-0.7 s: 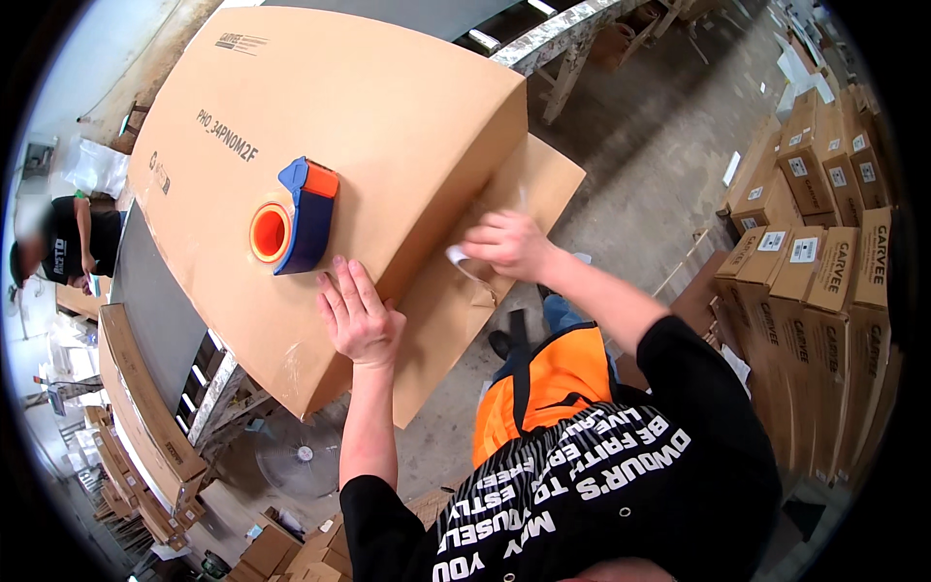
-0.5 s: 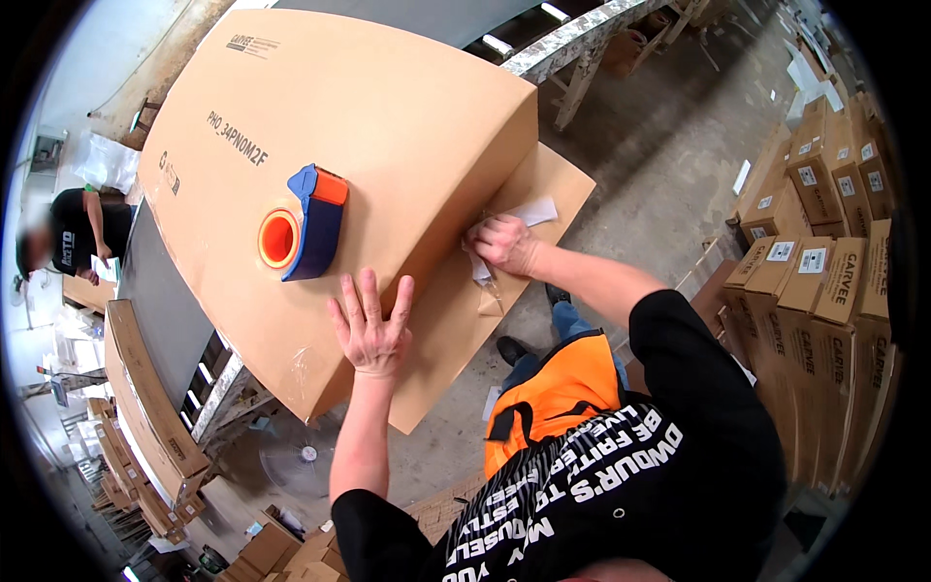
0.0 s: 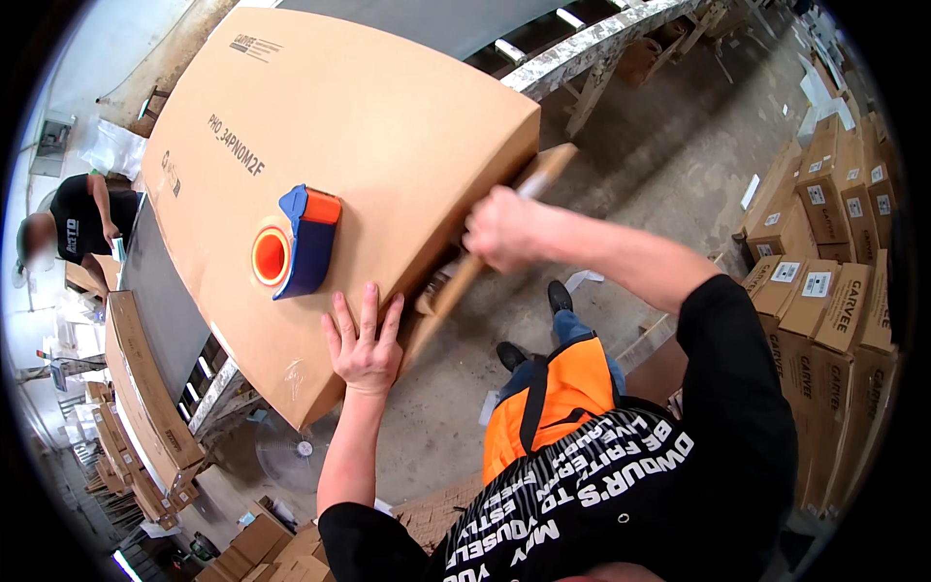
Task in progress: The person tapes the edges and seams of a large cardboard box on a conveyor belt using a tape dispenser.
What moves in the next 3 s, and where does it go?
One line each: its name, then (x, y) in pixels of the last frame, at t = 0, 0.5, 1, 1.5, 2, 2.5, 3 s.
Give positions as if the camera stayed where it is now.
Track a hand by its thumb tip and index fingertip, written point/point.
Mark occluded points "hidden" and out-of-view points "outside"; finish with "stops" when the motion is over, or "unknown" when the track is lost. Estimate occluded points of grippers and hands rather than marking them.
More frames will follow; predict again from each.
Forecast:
large cardboard box: (332, 201) (332, 183) (338, 128) (287, 182) (268, 211) (273, 228) (267, 236)
blue and orange tape dispenser: (297, 244) (297, 244) (297, 244) (297, 244) (261, 238) (400, 170) (464, 223)
left hand: (379, 320)/(400, 293) (395, 310)/(368, 278) (422, 269)/(393, 210) (421, 264)/(399, 195) (428, 227)/(410, 186) (441, 250)/(399, 188) (397, 264)/(372, 206)
right hand: (498, 265)/(489, 244) (453, 221)/(428, 184) (484, 148)/(482, 128) (400, 148)/(399, 89) (286, 217)/(302, 194) (414, 142)/(409, 134) (535, 209)/(472, 165)

